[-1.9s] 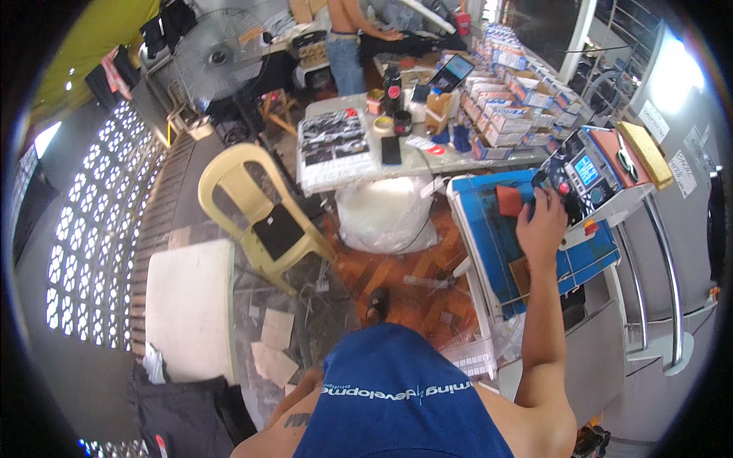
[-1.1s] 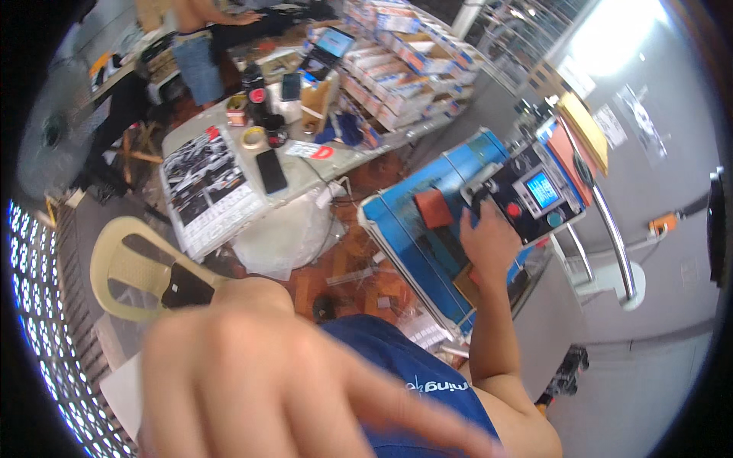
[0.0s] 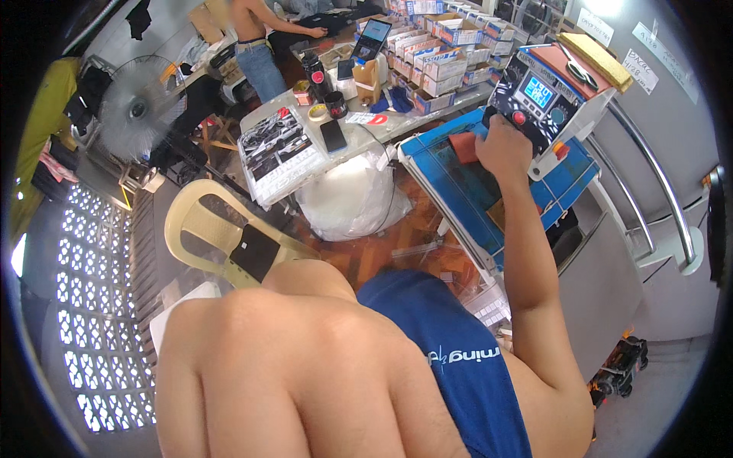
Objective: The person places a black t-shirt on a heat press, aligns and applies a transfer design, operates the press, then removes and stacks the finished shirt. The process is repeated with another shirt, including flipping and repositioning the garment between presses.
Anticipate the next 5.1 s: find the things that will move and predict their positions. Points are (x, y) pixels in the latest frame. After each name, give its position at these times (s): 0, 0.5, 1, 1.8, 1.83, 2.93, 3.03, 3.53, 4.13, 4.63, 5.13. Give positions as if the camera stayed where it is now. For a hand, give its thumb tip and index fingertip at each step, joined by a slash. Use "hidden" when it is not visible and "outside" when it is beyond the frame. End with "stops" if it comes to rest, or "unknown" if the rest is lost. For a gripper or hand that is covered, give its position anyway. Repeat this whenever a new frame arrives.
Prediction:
black t-shirt: hidden hidden hidden (529, 160) (529, 160) (489, 136) (482, 140) (504, 187) (458, 243) (423, 384) (431, 312)
blue and white heat press head: (521, 155) (522, 152) (525, 151) (607, 245) (612, 248) (633, 290) stops
left hand: outside outside (325, 347)/(326, 348) (380, 145)/(382, 144) (395, 143)/(397, 142) (388, 86)/(394, 87) (422, 95)/(422, 94) (500, 112)/(492, 111) (504, 240)/(533, 250) (419, 273)/(446, 278) (378, 164)/(388, 156)
right hand: (481, 135)/(495, 128) (485, 135)/(498, 126) (487, 139)/(501, 131) (605, 274)/(610, 287) (607, 281)/(613, 295) (503, 235)/(514, 219) (490, 212)/(510, 203) (442, 232)/(454, 239) (425, 226)/(447, 219) outside outside

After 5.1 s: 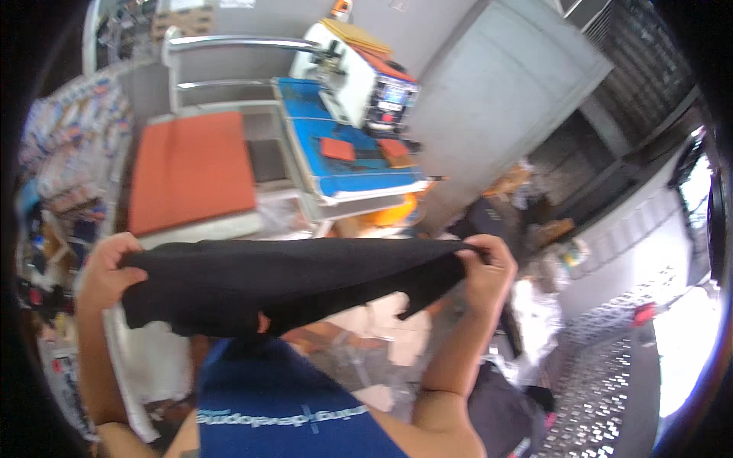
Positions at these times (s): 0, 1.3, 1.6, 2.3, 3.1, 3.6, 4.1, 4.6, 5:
black t-shirt: (298, 281) (174, 243) (165, 195) (195, 188) (200, 194) (197, 189) (202, 190) (199, 196) (202, 201)
left hand: (144, 277)/(141, 262) (82, 249)/(81, 238) (62, 200)/(59, 195) (123, 121)/(123, 124) (122, 243)/(121, 242) (158, 208)/(159, 201) (186, 191)/(186, 185) (126, 269)/(128, 271) (130, 275)/(134, 278)
right hand: (455, 249)/(464, 240) (333, 207)/(329, 203) (342, 147)/(334, 140) (276, 95)/(276, 97) (217, 137)/(212, 129) (291, 213)/(294, 213) (311, 289)/(315, 291) (222, 195)/(219, 186) (293, 208)/(295, 207)

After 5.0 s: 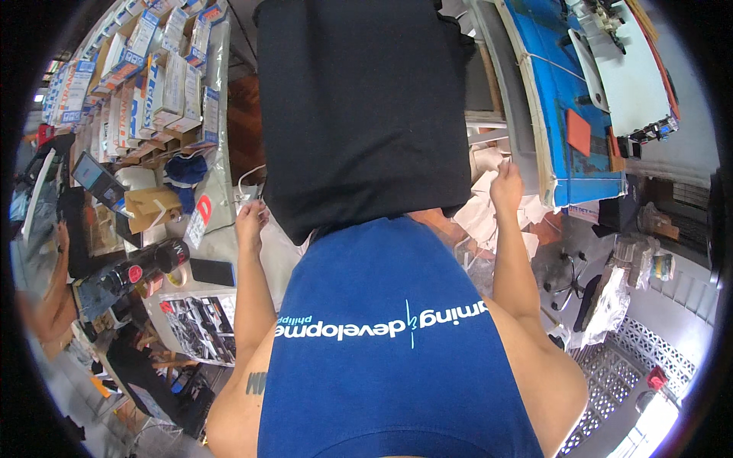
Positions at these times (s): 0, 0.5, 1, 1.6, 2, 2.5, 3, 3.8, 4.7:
black t-shirt: (364, 112) (364, 114) (357, 117) (357, 116) (356, 110) (360, 107) (356, 106) (366, 122) (355, 87)
left hand: (257, 200)/(261, 200) (263, 185)/(272, 182) (234, 197)/(244, 189) (249, 202)/(256, 199) (266, 208)/(269, 203) (266, 175)/(278, 177) (237, 206)/(248, 197) (237, 212)/(246, 201) (342, 14)/(338, 1)
right hand: (493, 159)/(495, 157) (469, 156)/(484, 148) (490, 148)/(494, 149) (479, 148)/(486, 148) (388, 87)/(383, 76) (470, 156)/(458, 157) (500, 161)/(488, 155) (502, 167)/(492, 162) (347, 17)/(350, 3)

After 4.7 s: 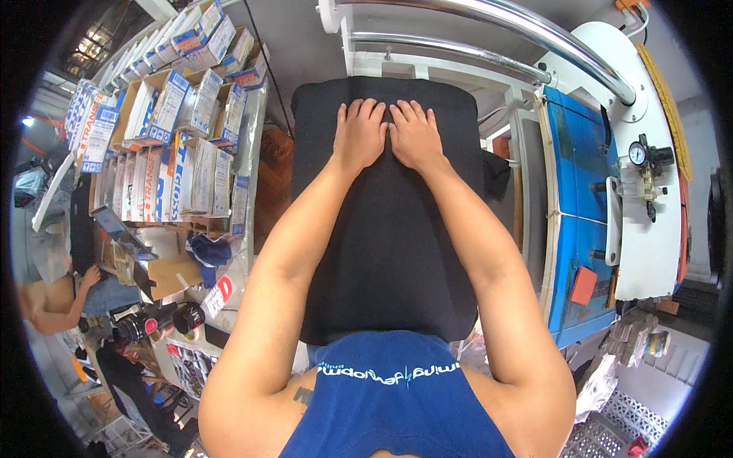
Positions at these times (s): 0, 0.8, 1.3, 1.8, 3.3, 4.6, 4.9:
left hand: (386, 125)/(383, 106) (275, 151)/(299, 154) (255, 131)/(258, 133) (263, 130)/(252, 131) (280, 275)/(292, 274) (351, 145)/(351, 132) (385, 112)/(387, 104)
right hand: (390, 127)/(395, 109) (507, 170)/(479, 166) (498, 162)/(498, 161) (504, 165)/(503, 166) (487, 280)/(475, 275) (418, 159)/(428, 140) (391, 118)/(397, 108)

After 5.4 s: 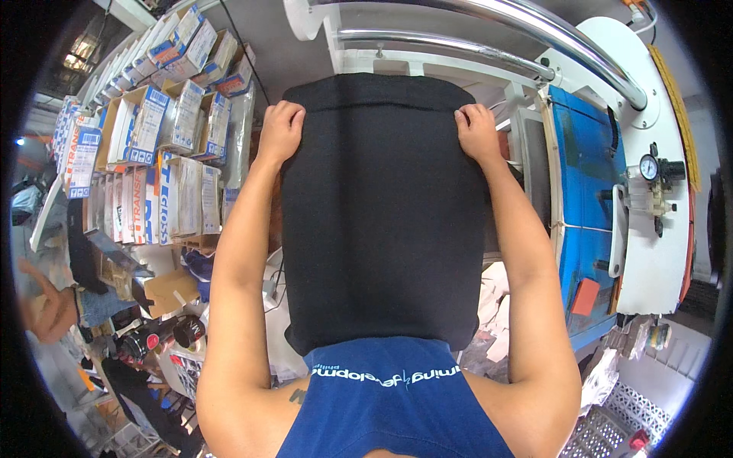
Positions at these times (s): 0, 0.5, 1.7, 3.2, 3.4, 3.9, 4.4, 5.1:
black t-shirt: (381, 206) (390, 210) (392, 221) (382, 233) (382, 233) (382, 233) (386, 209) (384, 230)
car design transfer sheet: (183, 378) (183, 378) (183, 378) (239, 351) (358, 270) (386, 223) (387, 217) (385, 215)
left hand: (301, 113)/(301, 112) (412, 114)/(412, 106) (377, 112)/(373, 99) (332, 377)/(325, 366) (387, 364)/(384, 336) (323, 247)/(318, 228) (313, 108)/(319, 99) (331, 300)/(324, 279)
right hand: (459, 113)/(462, 111) (480, 194)/(492, 177) (453, 319)/(472, 297) (389, 305)/(367, 302) (417, 275)/(414, 262) (427, 303)/(444, 274) (419, 304)/(441, 272) (439, 294)/(450, 271)

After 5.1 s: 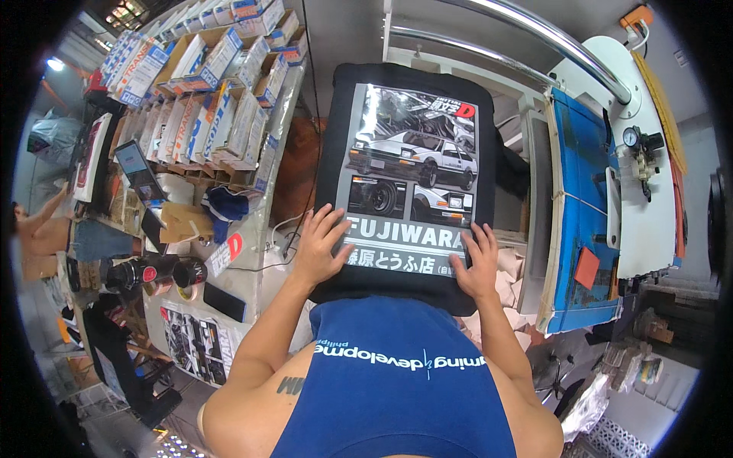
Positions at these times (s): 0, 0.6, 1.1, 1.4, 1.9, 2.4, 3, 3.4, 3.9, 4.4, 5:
left hand: (350, 247)/(348, 223) (347, 245)/(346, 223) (347, 244)/(346, 222) (347, 245)/(347, 223) (341, 224)/(340, 212) (298, 120)/(328, 123) (270, 117)/(279, 115) (265, 115)/(278, 108) (281, 119)/(290, 120) (345, 214)/(347, 198) (304, 175)/(308, 170)
right hand: (452, 256)/(464, 234) (450, 256)/(462, 234) (451, 257)/(462, 234) (452, 257)/(462, 234) (471, 231)/(479, 220) (523, 166)/(493, 156) (530, 167)/(519, 158) (534, 166)/(522, 160) (525, 161)/(514, 156) (459, 236)/(463, 219) (501, 226)/(498, 224)

